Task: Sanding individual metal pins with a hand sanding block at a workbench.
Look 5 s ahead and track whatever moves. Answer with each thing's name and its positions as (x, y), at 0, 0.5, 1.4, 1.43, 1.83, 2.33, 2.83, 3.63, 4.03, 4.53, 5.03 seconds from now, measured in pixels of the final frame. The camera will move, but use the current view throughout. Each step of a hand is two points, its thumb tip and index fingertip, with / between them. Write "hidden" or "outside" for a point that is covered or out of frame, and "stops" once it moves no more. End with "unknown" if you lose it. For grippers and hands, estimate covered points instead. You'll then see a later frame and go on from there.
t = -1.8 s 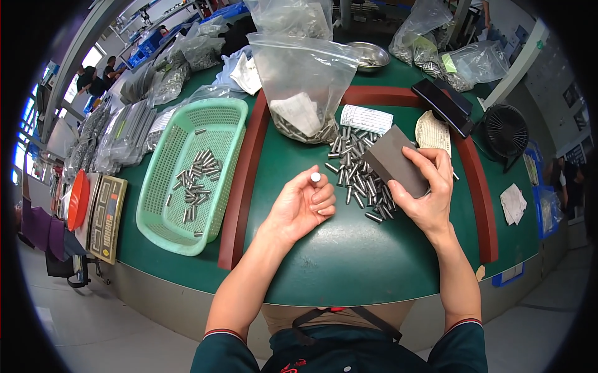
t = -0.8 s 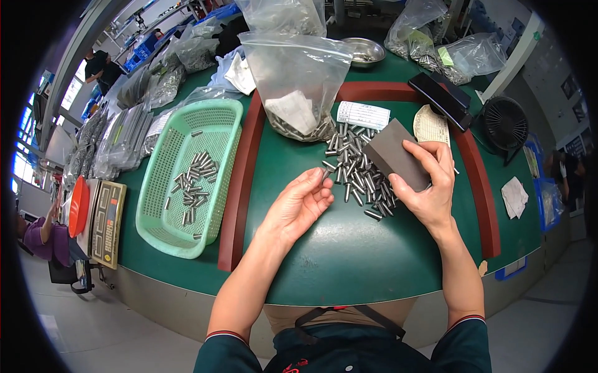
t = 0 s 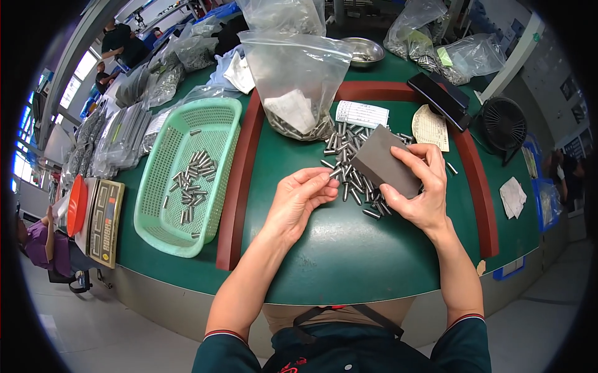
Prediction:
dark grey sanding block: (387, 163) (375, 177) (374, 188) (370, 192) (384, 175) (396, 162) (363, 179) (390, 159) (395, 156) (347, 209) (381, 171)
small steel pin: (335, 173) (337, 179) (336, 186) (335, 186) (337, 190) (333, 184) (330, 181) (325, 176) (333, 183) (331, 182) (328, 182)
left hand: (324, 175)/(327, 171) (330, 177)/(332, 176) (331, 178)/(334, 180) (331, 178)/(333, 180) (330, 181)/(331, 184) (323, 173)/(329, 176) (319, 176)/(328, 176) (311, 168)/(319, 174) (320, 176)/(328, 176) (324, 174)/(331, 174) (318, 171)/(327, 173)
right hand: (386, 189)/(394, 151) (375, 211)/(374, 171) (380, 207)/(382, 167) (377, 211)/(378, 171) (382, 208)/(383, 168) (392, 186)/(402, 152) (365, 206)/(375, 165) (380, 188)/(395, 149) (377, 192)/(391, 152) (356, 225)/(357, 187) (373, 205)/(382, 164)

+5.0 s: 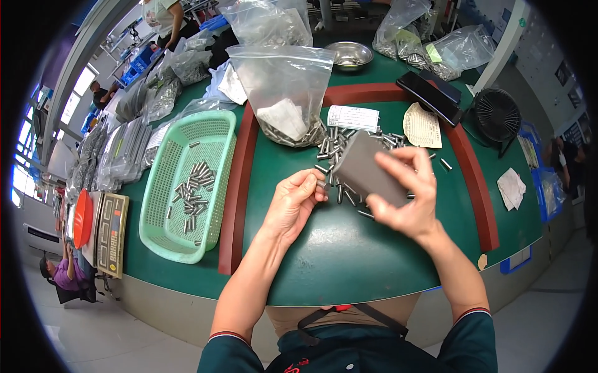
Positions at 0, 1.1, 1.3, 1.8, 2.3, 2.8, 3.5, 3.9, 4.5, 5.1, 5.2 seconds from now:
dark grey sanding block: (371, 171) (377, 161) (345, 202) (386, 151) (360, 184) (380, 163) (376, 165) (390, 153) stops
small steel pin: (321, 185) (315, 174) (321, 180) (337, 195) (327, 188) (317, 181) (315, 174) (310, 167) (274, 161) hidden hidden
left hand: (311, 175)/(320, 176) (300, 173)/(311, 170) (312, 178)/(321, 172) (325, 192)/(332, 194) (320, 187)/(320, 176) (311, 185)/(309, 176) (307, 179)/(305, 170) (296, 173)/(304, 166) (260, 164)/(269, 158) (304, 175)/(311, 163) (310, 178)/(315, 167)
right hand: (366, 204)/(371, 164) (371, 190)/(381, 153) (354, 220)/(353, 180) (376, 180)/(389, 143) (363, 215)/(363, 172) (375, 186)/(380, 154) (375, 189)/(381, 153) (384, 175)/(395, 143) (386, 173)/(396, 140) stops

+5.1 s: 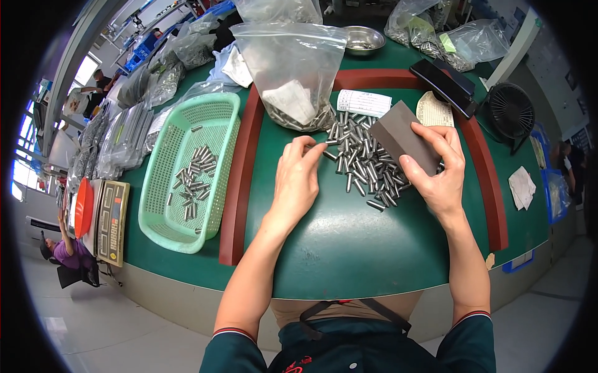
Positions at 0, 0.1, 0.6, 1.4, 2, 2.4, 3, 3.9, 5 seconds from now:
dark grey sanding block: (405, 139) (404, 139) (404, 139) (404, 139) (402, 140) (402, 140) (373, 169) (358, 195) (390, 149)
small steel pin: (330, 156) (331, 156) (310, 159) (322, 155) (319, 160) (320, 159) (329, 168) hidden (337, 171)
left hand: (312, 161)/(319, 149) (318, 164)/(323, 153) (299, 164)/(297, 163) (314, 160)/(319, 155) (314, 158)/(325, 151) (311, 162)/(319, 158) (320, 170)/(328, 165) (331, 175)/(340, 166) (327, 171)/(331, 171)
right hand: (403, 160)/(411, 127) (400, 161)/(411, 128) (399, 161)/(411, 129) (399, 164)/(411, 130) (398, 163)/(410, 130) (398, 164)/(410, 131) (369, 207)/(376, 161) (363, 214)/(366, 171) (382, 181)/(397, 139)

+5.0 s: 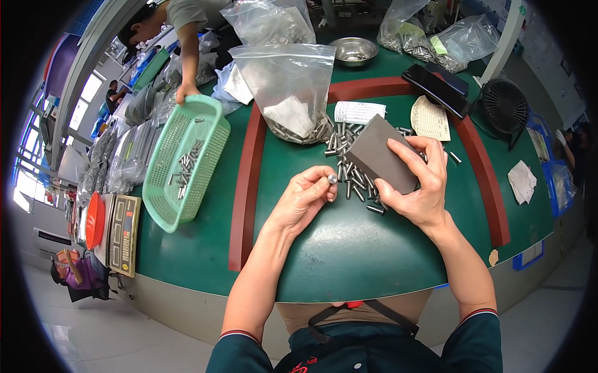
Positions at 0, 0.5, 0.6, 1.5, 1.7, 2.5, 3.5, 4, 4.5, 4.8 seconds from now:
dark grey sanding block: (383, 155) (383, 152) (358, 185) (364, 183) (386, 153) (358, 194) (382, 160) (387, 156) (370, 170) (371, 171)
small steel pin: (333, 179) (334, 184) (334, 184) (332, 184) (332, 183) hidden (325, 179) (312, 172) (321, 173) (326, 174)
left hand: (325, 179)/(329, 180) (326, 185)/(338, 182) (328, 184)/(341, 180) (335, 173)/(345, 189) (322, 180)/(335, 194) (336, 184)/(334, 174) (333, 187)/(328, 176) (303, 179)/(308, 173) (310, 173)/(321, 170) (327, 180)/(337, 169)
right hand: (378, 186)/(388, 144) (372, 187)/(383, 146) (359, 216)/(363, 174) (364, 212)/(363, 172) (377, 180)/(386, 144) (365, 214)/(363, 172) (376, 189)/(380, 153) (386, 174)/(391, 142) (370, 206)/(373, 163) (367, 205)/(370, 164)

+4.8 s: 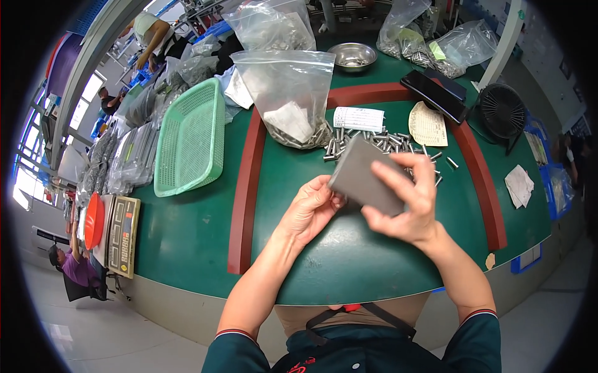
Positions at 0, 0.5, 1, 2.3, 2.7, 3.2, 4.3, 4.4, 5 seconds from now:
dark grey sanding block: (370, 176) (394, 150) stops
small steel pin: (326, 179) (335, 181) (328, 183) (339, 186) (342, 181) (341, 182) (339, 177) (336, 174) (328, 175)
left hand: (327, 184)/(337, 174) (325, 182)/(328, 181) (337, 184)/(343, 181) (334, 190)/(345, 176) (336, 192)/(336, 178) (338, 195)/(334, 177) (333, 187)/(330, 173) (325, 180)/(331, 172) (317, 175)/(330, 174)
right hand: (366, 210)/(369, 170) (388, 176)/(401, 139) (390, 175)/(403, 139) stops

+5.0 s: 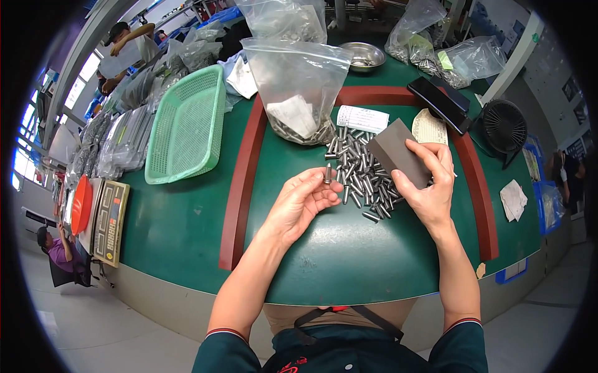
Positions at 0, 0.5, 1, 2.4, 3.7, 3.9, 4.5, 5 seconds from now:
small steel pin: (328, 173) (326, 173) (312, 165) (197, 167) stops
left hand: (318, 173)/(330, 173) (315, 169)/(335, 176) (299, 167)/(321, 174) (309, 195)/(310, 180) (322, 182)/(326, 178) (319, 181)/(326, 177) (320, 181)/(331, 178) (327, 183)/(333, 179)

